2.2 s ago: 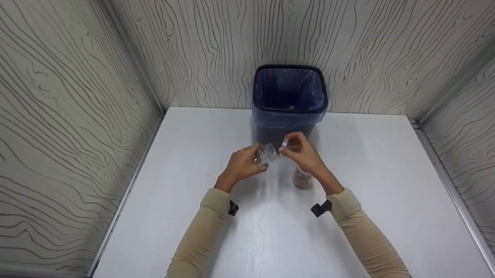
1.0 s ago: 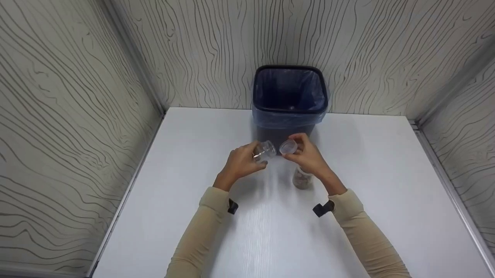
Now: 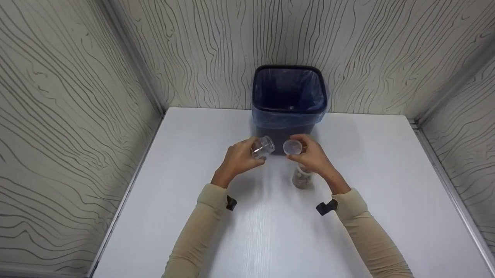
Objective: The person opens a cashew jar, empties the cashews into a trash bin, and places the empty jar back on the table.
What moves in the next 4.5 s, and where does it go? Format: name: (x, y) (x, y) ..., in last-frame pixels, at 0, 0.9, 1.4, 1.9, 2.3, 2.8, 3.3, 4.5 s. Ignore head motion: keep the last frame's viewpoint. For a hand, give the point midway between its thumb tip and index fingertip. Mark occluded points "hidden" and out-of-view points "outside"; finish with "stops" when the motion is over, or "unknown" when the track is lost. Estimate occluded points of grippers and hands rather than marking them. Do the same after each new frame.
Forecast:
clear plastic cashew jar: (262, 148) (261, 143) (260, 140) (260, 136) (259, 134) (257, 133) (256, 130) (254, 126)
round translucent jar lid: (292, 148) (298, 146) (301, 146) (306, 145) (310, 146) (314, 146) (317, 148) (325, 151)
left hand: (268, 158) (266, 154) (267, 149) (265, 147) (264, 144) (263, 143) (262, 140) (260, 136)
right hand: (295, 154) (303, 153) (306, 152) (310, 151) (314, 152) (318, 153) (322, 154) (329, 157)

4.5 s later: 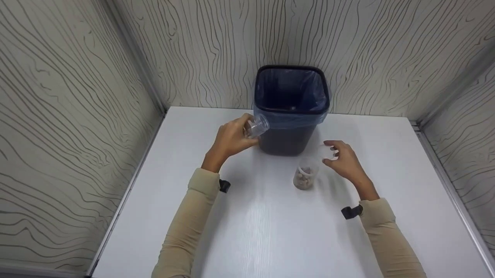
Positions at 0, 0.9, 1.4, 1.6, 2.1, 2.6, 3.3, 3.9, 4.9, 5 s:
clear plastic cashew jar: (256, 126) (256, 121) (256, 118) (256, 118) (256, 115) (255, 113) (254, 112) (255, 110) (256, 106) (256, 106)
round translucent jar lid: (326, 152) (330, 159) (331, 162) (332, 163) (333, 166) (332, 170) (332, 174) stops
left hand: (262, 136) (261, 131) (261, 129) (261, 128) (260, 127) (259, 125) (259, 123) (260, 121) stops
right hand: (330, 158) (334, 165) (336, 168) (336, 169) (337, 172) (336, 175) (336, 180) (335, 182) (336, 178) (337, 177)

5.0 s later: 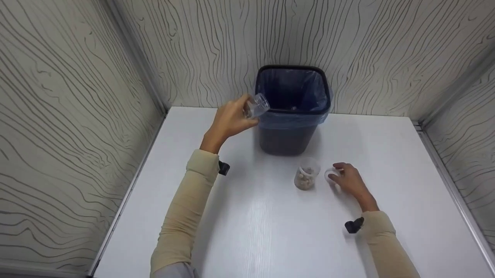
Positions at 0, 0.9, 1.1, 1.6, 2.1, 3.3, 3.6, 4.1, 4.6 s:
clear plastic cashew jar: (256, 106) (257, 103) (258, 102) (258, 101) (260, 100) (261, 96) stops
left hand: (261, 118) (262, 114) (263, 114) (262, 113) (263, 112) (264, 108) stops
right hand: (338, 177) (341, 155) (341, 149) (345, 132) (345, 115) (334, 93) (331, 91) (327, 88) (323, 90)

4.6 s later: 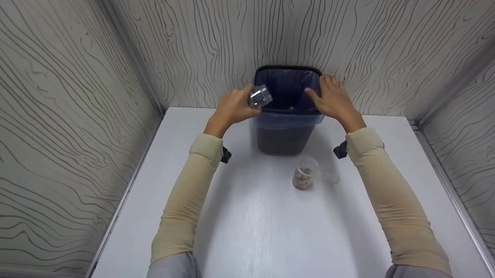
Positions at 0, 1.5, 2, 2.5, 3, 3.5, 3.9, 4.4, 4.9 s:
left hand: (263, 109) (263, 105) (262, 102) (260, 102) (259, 101) (259, 100) (259, 100) (259, 97) (258, 95)

